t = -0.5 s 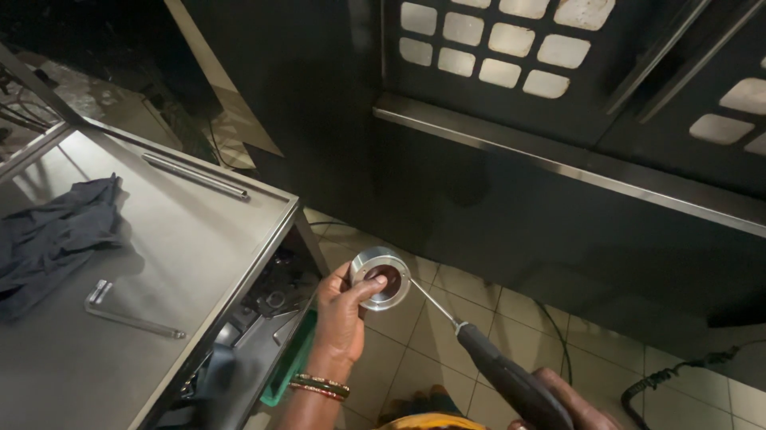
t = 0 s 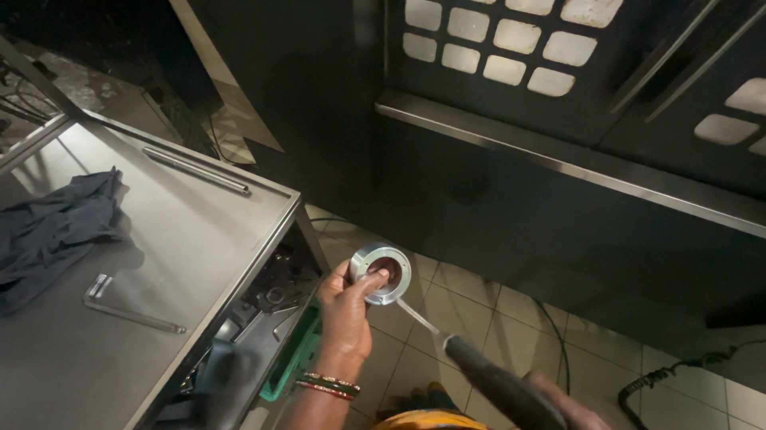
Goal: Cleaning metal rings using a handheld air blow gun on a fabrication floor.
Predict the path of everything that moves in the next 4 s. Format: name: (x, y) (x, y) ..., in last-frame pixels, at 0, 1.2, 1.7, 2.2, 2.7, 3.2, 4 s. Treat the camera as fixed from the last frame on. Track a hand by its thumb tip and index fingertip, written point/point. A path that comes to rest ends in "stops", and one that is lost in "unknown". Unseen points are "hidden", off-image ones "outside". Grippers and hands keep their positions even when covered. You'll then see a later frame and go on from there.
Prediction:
black air blow gun with thin metal nozzle: hidden (490, 380) (493, 379) (496, 378) (499, 376) (507, 372) (488, 386)
left hand: (384, 275)/(377, 260) (373, 269)/(363, 255) (372, 267)/(363, 254) (395, 282)/(389, 272) (393, 281)/(387, 269) (377, 278)/(369, 261) (370, 274)/(361, 257)

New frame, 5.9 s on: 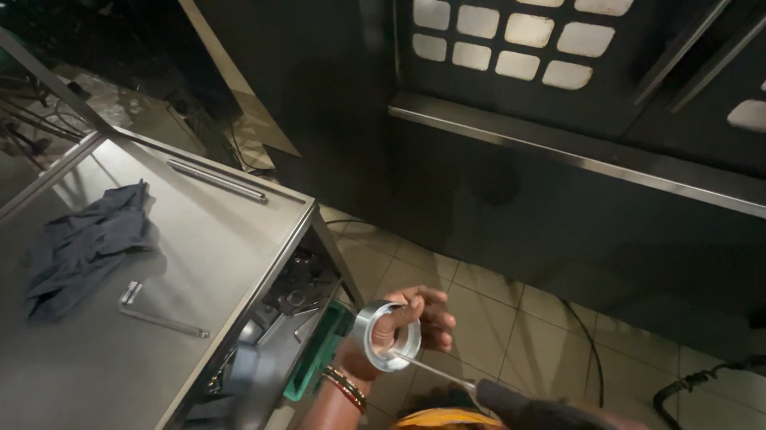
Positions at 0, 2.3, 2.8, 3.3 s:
shiny metal ring: (389, 336) (384, 301) (385, 296) (386, 295)
left hand: (416, 299)/(439, 299) (385, 298)/(382, 289) (389, 292)/(383, 278) (391, 292)/(387, 286)

